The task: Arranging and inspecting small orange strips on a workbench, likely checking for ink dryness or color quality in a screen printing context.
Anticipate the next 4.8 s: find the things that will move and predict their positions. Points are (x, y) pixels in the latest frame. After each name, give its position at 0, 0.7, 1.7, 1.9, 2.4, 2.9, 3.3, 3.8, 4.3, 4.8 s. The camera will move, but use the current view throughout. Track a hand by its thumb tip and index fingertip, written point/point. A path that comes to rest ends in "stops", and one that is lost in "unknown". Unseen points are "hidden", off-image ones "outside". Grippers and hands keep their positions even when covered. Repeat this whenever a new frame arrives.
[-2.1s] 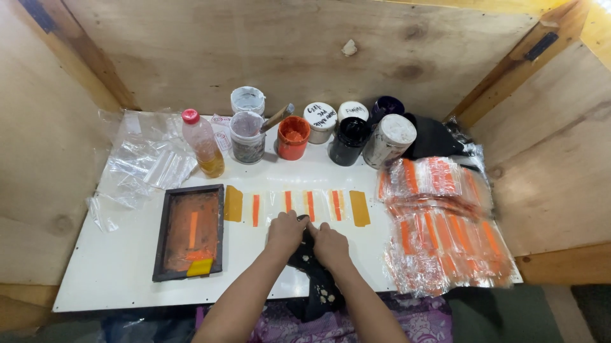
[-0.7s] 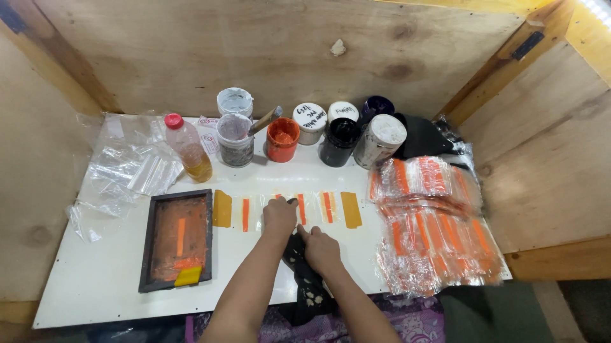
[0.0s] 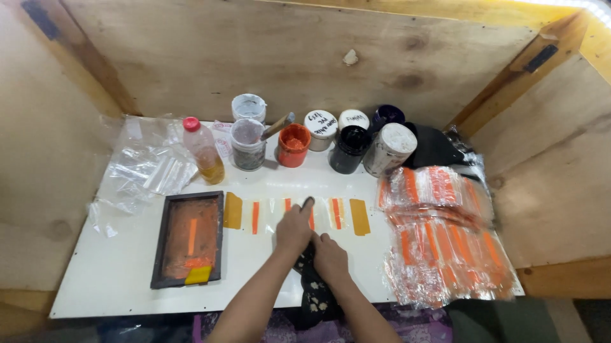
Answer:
black floral cloth: (314, 286) (330, 295) (359, 284) (358, 284) (353, 288) (354, 274) (358, 272) (355, 282) (356, 274) (355, 280)
left hand: (304, 221)/(310, 201) (334, 249)/(337, 251) (365, 253)/(348, 227) (364, 254)/(347, 227) (357, 255)/(346, 226) (343, 249)/(347, 223) (344, 252)/(347, 225) (347, 249)/(346, 222) (343, 250)/(346, 225) (342, 249)/(339, 220)
right hand: (316, 248)/(310, 235) (348, 246)/(345, 252) (368, 233)/(346, 231) (360, 232)/(342, 232) (353, 223)/(339, 214) (349, 216)/(341, 196) (360, 213)/(348, 192) (355, 227)/(340, 222) (351, 211)/(335, 200) (359, 231)/(345, 216)

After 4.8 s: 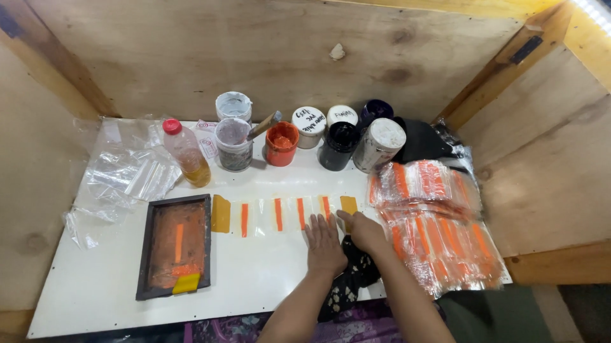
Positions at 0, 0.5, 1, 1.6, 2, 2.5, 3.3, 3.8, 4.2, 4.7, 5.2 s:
black floral cloth: (350, 276) (346, 284) (344, 285) (344, 286) (343, 283) (343, 272) (322, 288) (319, 282) (317, 281) stops
left hand: (337, 247)/(332, 217) (337, 248)/(329, 215) (323, 241)/(332, 229) (314, 243)/(314, 247) (294, 220)/(296, 227) (272, 213)/(278, 214) (320, 229)/(327, 227) (319, 225)/(319, 228) (319, 223)/(317, 226) (315, 221)/(319, 221) (311, 214)/(319, 211)
right hand: (353, 228)/(338, 213) (347, 236)/(338, 226) (332, 249)/(329, 252) (320, 241)/(325, 241) (324, 248)/(324, 250) (301, 256)/(300, 240) (328, 240)/(325, 227) stops

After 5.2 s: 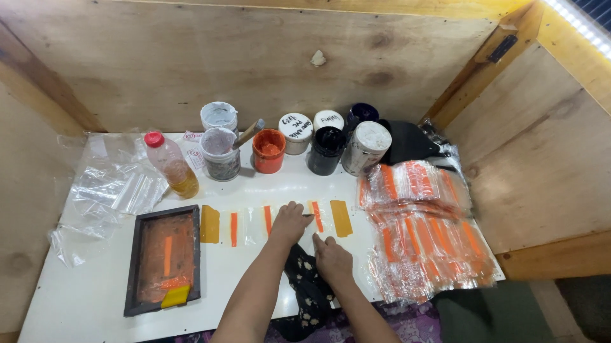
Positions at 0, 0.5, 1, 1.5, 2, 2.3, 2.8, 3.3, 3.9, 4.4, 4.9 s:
black floral cloth: (306, 288) (306, 285) (306, 284) (307, 282) (305, 280) (312, 291) (323, 301) (319, 298) stops
left hand: (301, 222)/(309, 219) (300, 217)/(308, 212) (298, 214)/(308, 209) (297, 212)/(308, 207) (295, 200)/(301, 191) (321, 231)/(322, 221) (330, 256)/(329, 244) (315, 262)/(305, 235) (303, 261)/(290, 228) stops
right hand: (317, 247)/(316, 234) (318, 248)/(316, 235) (318, 246)/(315, 235) (317, 243)/(314, 226) (318, 244)/(316, 227) (325, 242)/(327, 224) (345, 241)/(348, 247) (309, 229)/(304, 226) (305, 232)/(304, 234) (313, 231)/(310, 230) (311, 230)/(309, 234)

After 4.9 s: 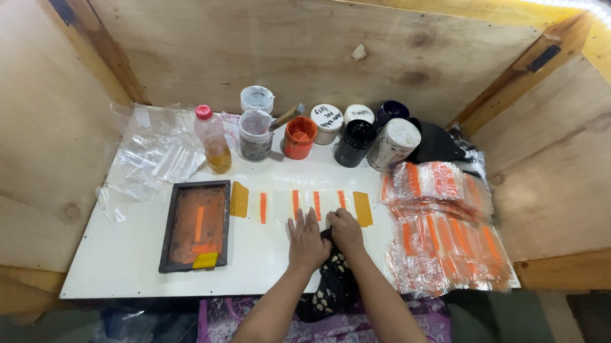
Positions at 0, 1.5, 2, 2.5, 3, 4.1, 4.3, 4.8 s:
black floral cloth: (331, 284) (331, 278) (328, 274) (328, 273) (308, 278) (296, 273) stops
left hand: (325, 242)/(312, 211) (306, 231)/(305, 222) (300, 230)/(290, 243) (303, 225)/(304, 229) (279, 212)/(283, 199) (280, 219)/(291, 219) (280, 215)/(293, 216) (280, 209)/(289, 212)
right hand: (332, 216)/(330, 219) (309, 232)/(307, 231) (308, 227)/(307, 225) (301, 232)/(296, 227) (279, 242)/(279, 240) (299, 237)/(291, 224) stops

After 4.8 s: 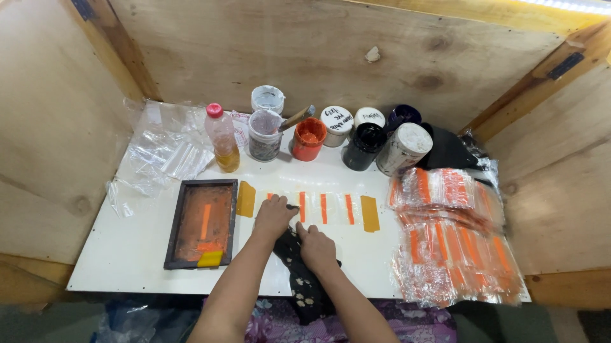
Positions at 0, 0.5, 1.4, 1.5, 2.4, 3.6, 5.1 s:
black floral cloth: (301, 276) (301, 275) (307, 280) (315, 284) (336, 280) (340, 284) (349, 279)
left hand: (287, 211)/(297, 215) (289, 205)/(295, 210) (313, 214)/(316, 207) (321, 227)/(326, 220) (334, 249)/(318, 225) (347, 253)/(334, 223) (351, 252)/(336, 222)
right hand: (304, 240)/(299, 227) (305, 240)/(299, 226) (316, 234)/(318, 223) (332, 232)/(335, 221) (342, 217)/(346, 225) (336, 223)/(329, 207) (360, 221)/(356, 208)

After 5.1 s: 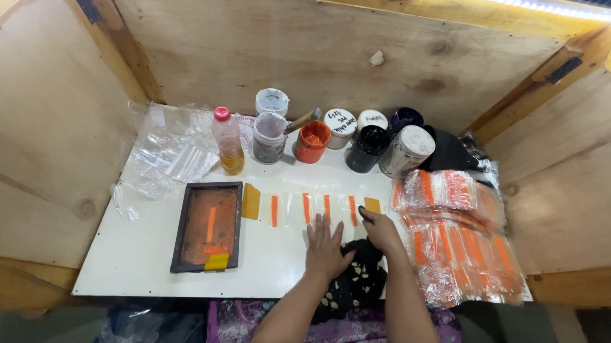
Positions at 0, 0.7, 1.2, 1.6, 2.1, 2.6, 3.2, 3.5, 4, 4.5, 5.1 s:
black floral cloth: (353, 279) (371, 285) (358, 299) (360, 292) (368, 293) (363, 298) (367, 292) (368, 296) (346, 296) stops
left hand: (356, 253)/(341, 224) (378, 251)/(362, 224) (368, 273)/(356, 241) (362, 269)/(362, 242) (372, 273)/(367, 243) (372, 279)/(365, 249) (366, 276)/(365, 249) (370, 279)/(368, 252) (332, 265)/(322, 238) (332, 266)/(317, 237) (331, 267)/(315, 238)
right hand: (364, 222)/(360, 209) (376, 227)/(372, 216) (353, 248)/(346, 233) (353, 223)/(350, 214) (374, 244)/(367, 231) (372, 253)/(357, 242) (374, 232)/(364, 218) (375, 251)/(362, 246) (332, 238)/(324, 225) (325, 244)/(309, 233) (322, 233)/(314, 217)

